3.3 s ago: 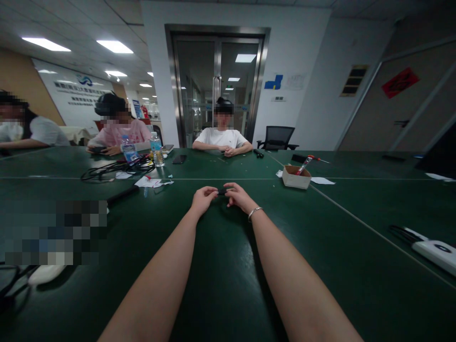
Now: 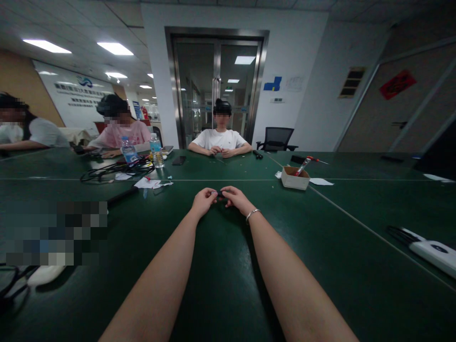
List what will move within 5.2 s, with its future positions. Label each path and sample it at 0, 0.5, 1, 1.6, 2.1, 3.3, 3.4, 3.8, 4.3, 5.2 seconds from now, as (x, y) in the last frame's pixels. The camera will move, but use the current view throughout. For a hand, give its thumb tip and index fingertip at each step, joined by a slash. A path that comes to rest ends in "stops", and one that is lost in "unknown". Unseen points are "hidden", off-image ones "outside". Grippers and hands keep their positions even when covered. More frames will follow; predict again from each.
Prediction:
small black USB device: (220, 195) (220, 194) (220, 195) (215, 191) (212, 190) (221, 194) (220, 195) (221, 195) (220, 196) (216, 191)
left hand: (218, 194)/(217, 193) (212, 190)/(213, 193) (216, 193)/(216, 194) (212, 188)/(213, 194) (207, 185)/(208, 194) (217, 195)/(217, 191) (217, 195)/(217, 192) (217, 194)/(217, 192) (217, 193)/(216, 197) (212, 186)/(211, 195)
right hand: (222, 193)/(221, 191) (224, 194)/(223, 190) (223, 195)/(221, 190) (218, 194)/(216, 188) (217, 193)/(210, 187) (224, 195)/(223, 189) (224, 195)/(224, 189) (224, 196)/(224, 191) (223, 198)/(222, 191) (219, 195)/(217, 187)

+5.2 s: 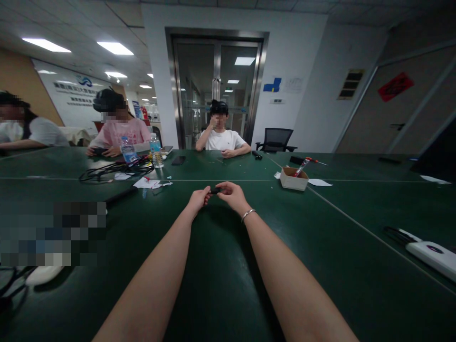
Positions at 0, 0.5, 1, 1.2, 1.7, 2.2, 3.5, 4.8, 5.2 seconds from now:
left hand: (211, 186)/(210, 195) (217, 193)/(215, 191) (216, 191)/(216, 191) (216, 191)/(216, 191) (215, 191)/(215, 190) (215, 191)/(215, 190) stops

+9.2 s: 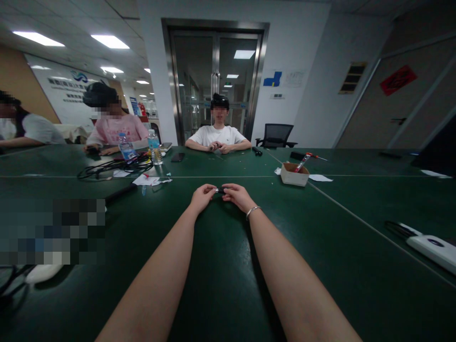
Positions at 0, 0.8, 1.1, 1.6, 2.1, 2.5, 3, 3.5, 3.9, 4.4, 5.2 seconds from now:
left hand: (215, 191)/(216, 189) (218, 191)/(217, 190) (215, 190)/(215, 190) (210, 186)/(211, 191) (213, 188)/(213, 193) (214, 187)/(213, 194) (213, 187)/(213, 195) (214, 186)/(213, 197) (213, 186)/(212, 198) (217, 187)/(216, 190) (216, 189)/(213, 185)

